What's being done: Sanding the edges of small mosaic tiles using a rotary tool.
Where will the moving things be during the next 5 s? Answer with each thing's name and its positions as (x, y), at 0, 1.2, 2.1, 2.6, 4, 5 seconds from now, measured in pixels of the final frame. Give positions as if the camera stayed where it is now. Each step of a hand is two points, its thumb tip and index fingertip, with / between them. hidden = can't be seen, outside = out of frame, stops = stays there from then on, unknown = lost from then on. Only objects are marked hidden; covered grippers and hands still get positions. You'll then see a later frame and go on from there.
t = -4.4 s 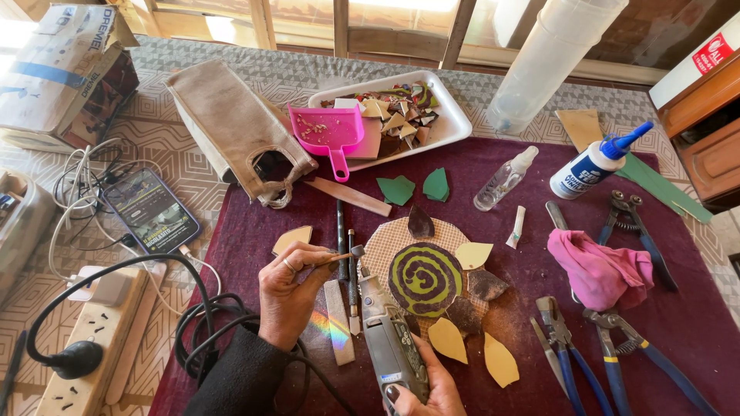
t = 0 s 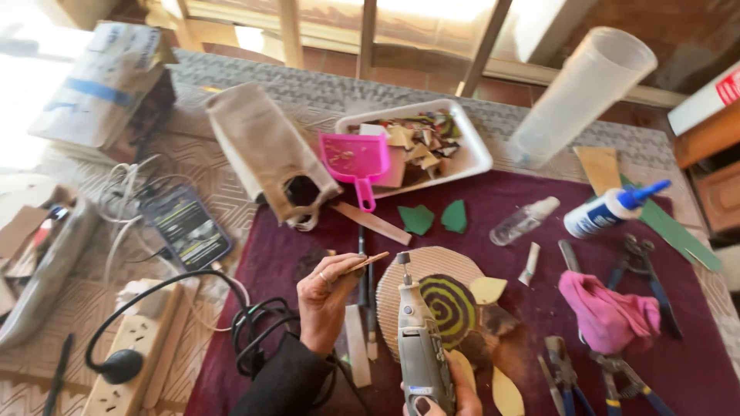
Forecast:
gray rotary tool: (419, 347) (405, 332) (398, 344) (393, 349) (406, 337) (413, 333)
left hand: (359, 272)/(360, 261) (362, 254)/(329, 225) (364, 256)/(334, 226) (362, 257)/(333, 226) (362, 255)/(328, 221) (369, 256)/(335, 223)
right hand: (423, 397)/(432, 353) (410, 377)/(416, 329) (410, 388)/(415, 338) (402, 389)/(409, 338) (409, 387)/(414, 334) (416, 381)/(420, 327)

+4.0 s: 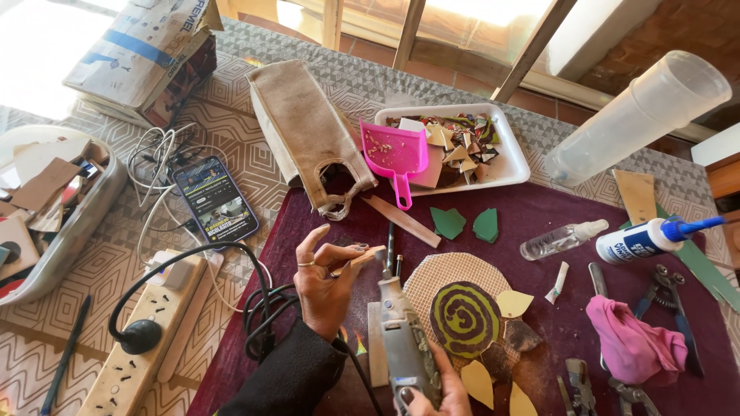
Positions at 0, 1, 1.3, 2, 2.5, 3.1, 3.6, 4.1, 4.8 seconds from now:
gray rotary tool: (406, 344) (412, 341) (406, 344) (408, 341) (410, 338) (408, 342) (410, 340) (394, 352) (388, 355)

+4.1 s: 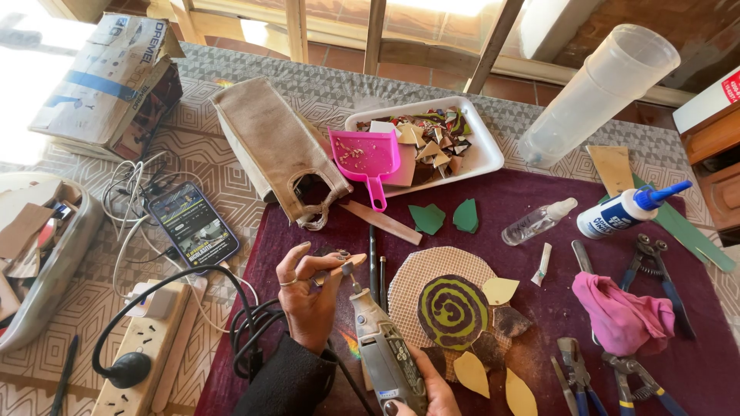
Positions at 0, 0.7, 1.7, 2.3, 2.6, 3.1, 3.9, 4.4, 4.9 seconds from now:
gray rotary tool: (384, 354) (378, 358) (380, 361) (387, 354) (376, 365) (393, 345) (395, 348) (403, 339) (399, 342)
dark brown petal tile with tan edge: (347, 265) (347, 266) (345, 269) (343, 267) (347, 269) (341, 267) (341, 268) (330, 260) (341, 268)
left hand: (342, 269)/(307, 244) (341, 271)/(309, 244) (344, 271)/(308, 242) (343, 270)/(307, 241) (348, 272)/(310, 241) (342, 270)/(300, 241) (342, 271)/(301, 239) (337, 268)/(310, 235) (343, 268)/(338, 259)
right hand: (393, 398)/(398, 345) (390, 398)/(395, 341) (392, 402)/(396, 342) (395, 397)/(398, 345) (401, 392)/(396, 349) (407, 392)/(411, 342) (408, 393)/(408, 341) (413, 387)/(416, 331) (409, 389)/(411, 335)

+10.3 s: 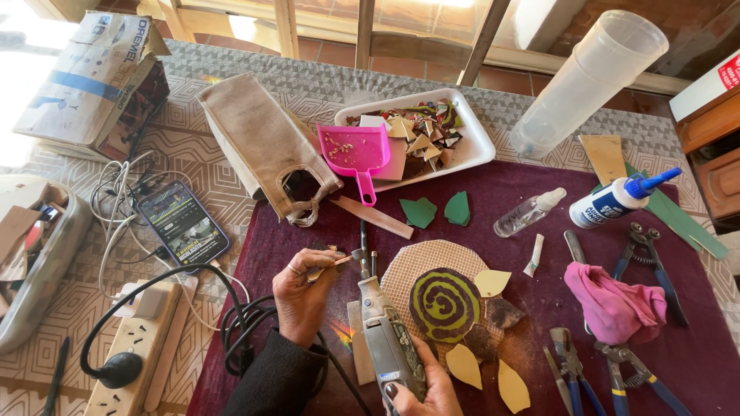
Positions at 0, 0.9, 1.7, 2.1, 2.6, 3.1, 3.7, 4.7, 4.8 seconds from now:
left hand: (340, 269)/(334, 266) (339, 267)/(333, 264) (338, 265)/(333, 264) (338, 266)/(332, 255) (339, 267)/(336, 251) (340, 266)/(335, 256) stops

